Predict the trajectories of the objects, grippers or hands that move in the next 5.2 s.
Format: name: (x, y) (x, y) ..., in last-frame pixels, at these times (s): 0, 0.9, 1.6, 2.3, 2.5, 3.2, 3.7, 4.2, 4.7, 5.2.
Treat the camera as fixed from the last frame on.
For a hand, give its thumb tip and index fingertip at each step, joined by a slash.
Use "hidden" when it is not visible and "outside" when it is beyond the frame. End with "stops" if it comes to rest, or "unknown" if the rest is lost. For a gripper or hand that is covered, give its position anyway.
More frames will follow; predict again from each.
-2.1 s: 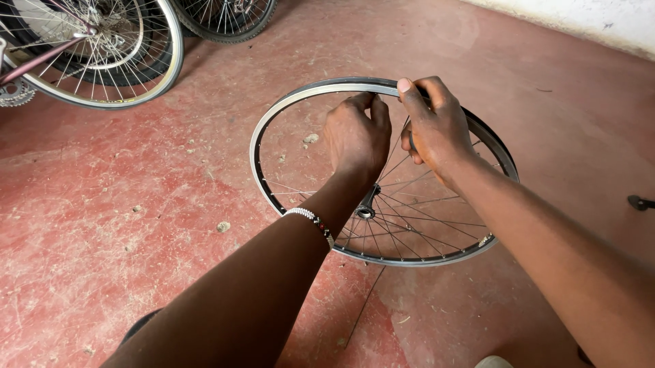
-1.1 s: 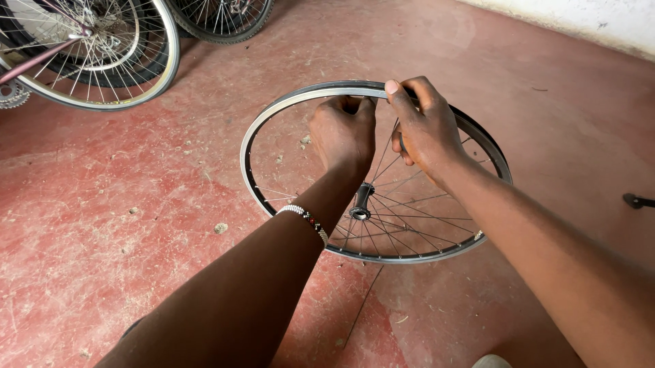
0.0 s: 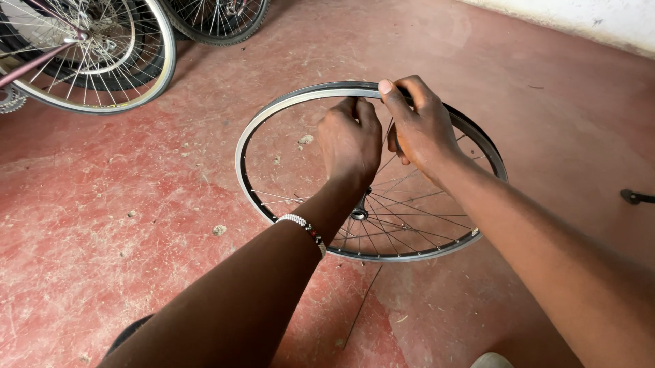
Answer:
round black spoke wrench: hidden hidden hidden (406, 143) (407, 144) (411, 146) (390, 151) (389, 151) (388, 155) (400, 146)
left hand: (364, 108)/(370, 112) (359, 107)/(359, 104) (361, 104)/(366, 100) (364, 105)/(363, 114) (364, 108)/(363, 124) (378, 102)/(365, 97) (376, 96)/(370, 93) (381, 99)/(370, 96) (374, 101)/(371, 97) (373, 93)/(377, 90)
right hand: (383, 85)/(382, 100) (384, 87)/(381, 101) (389, 85)/(386, 101) (392, 86)/(392, 102) (393, 87)/(393, 102) (394, 95)/(390, 98) (374, 116)/(381, 102) (373, 115)/(368, 109) (365, 119)/(364, 113) (380, 105)/(382, 111)

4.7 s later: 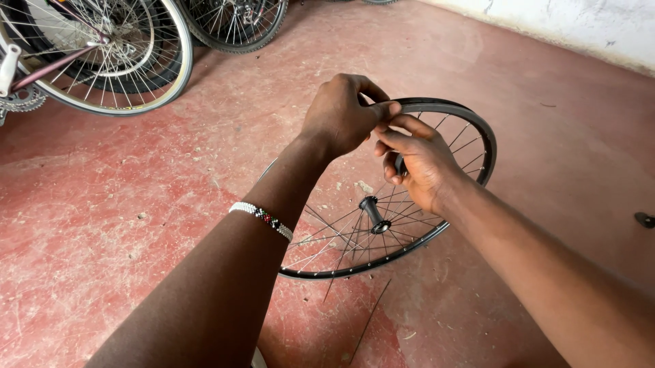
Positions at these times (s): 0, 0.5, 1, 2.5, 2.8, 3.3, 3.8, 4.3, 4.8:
round black spoke wrench: (400, 164) (412, 154) (412, 149) (397, 220) (391, 243) hidden hidden hidden hidden
left hand: (389, 111)/(384, 107) (388, 102)/(391, 99) (370, 103)/(388, 101) (388, 113)/(390, 102) (389, 114)/(394, 103) (386, 109)/(381, 66) (399, 113)/(399, 91) (387, 109)/(387, 89) (392, 112)/(392, 94)
right hand: (378, 127)/(377, 122) (393, 114)/(395, 120) (400, 102)/(388, 116) (371, 216)/(373, 228) (369, 236)/(376, 244) (386, 254)/(407, 256) (390, 236)/(396, 249) (402, 269)/(409, 270) (393, 243)/(398, 240)

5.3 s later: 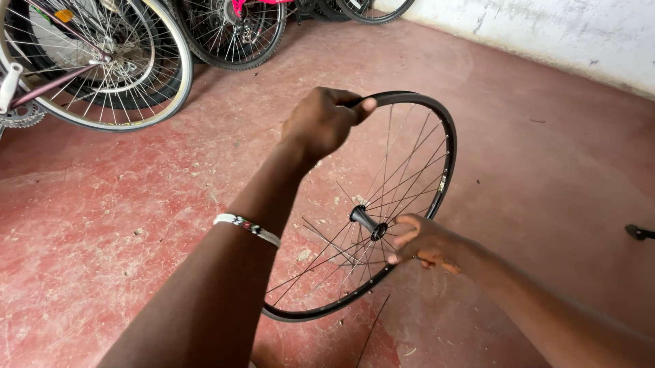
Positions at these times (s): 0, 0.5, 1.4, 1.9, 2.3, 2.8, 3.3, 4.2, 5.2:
bicycle wheel without tire: (365, 217) (376, 206) (376, 219) (388, 219) (384, 223) (389, 226) (387, 229) (387, 231) (376, 220)
round black spoke wrench: hidden (424, 245) (411, 246) hidden hidden hidden (389, 267) hidden (405, 169)
left hand: (371, 109)/(368, 107) (357, 94)/(357, 94) (387, 113)/(381, 112) (381, 115)/(374, 114) (384, 130)/(375, 129) (403, 138)/(389, 135) (407, 145)/(391, 137) (402, 149)/(385, 145) (363, 146)/(358, 144)
right hand: (389, 262)/(399, 225) (388, 238)/(403, 210) (387, 221)/(400, 237) (393, 239)/(406, 235) (382, 253)/(394, 224) (385, 251)/(401, 223) (372, 249)/(392, 224) (359, 256)/(385, 231) (381, 153)/(382, 150)

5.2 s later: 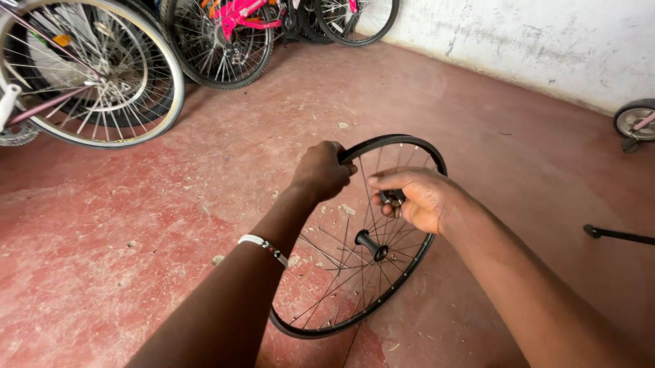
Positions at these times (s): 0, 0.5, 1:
bicycle wheel without tire: (367, 241) (385, 254) (360, 250)
round black spoke wrench: (392, 197) (401, 207) (382, 211)
left hand: (355, 173)/(351, 171) (366, 188)/(364, 175) (366, 182)/(367, 181)
right hand: (371, 183)/(372, 179) (393, 205)/(393, 195) (381, 211)/(375, 204)

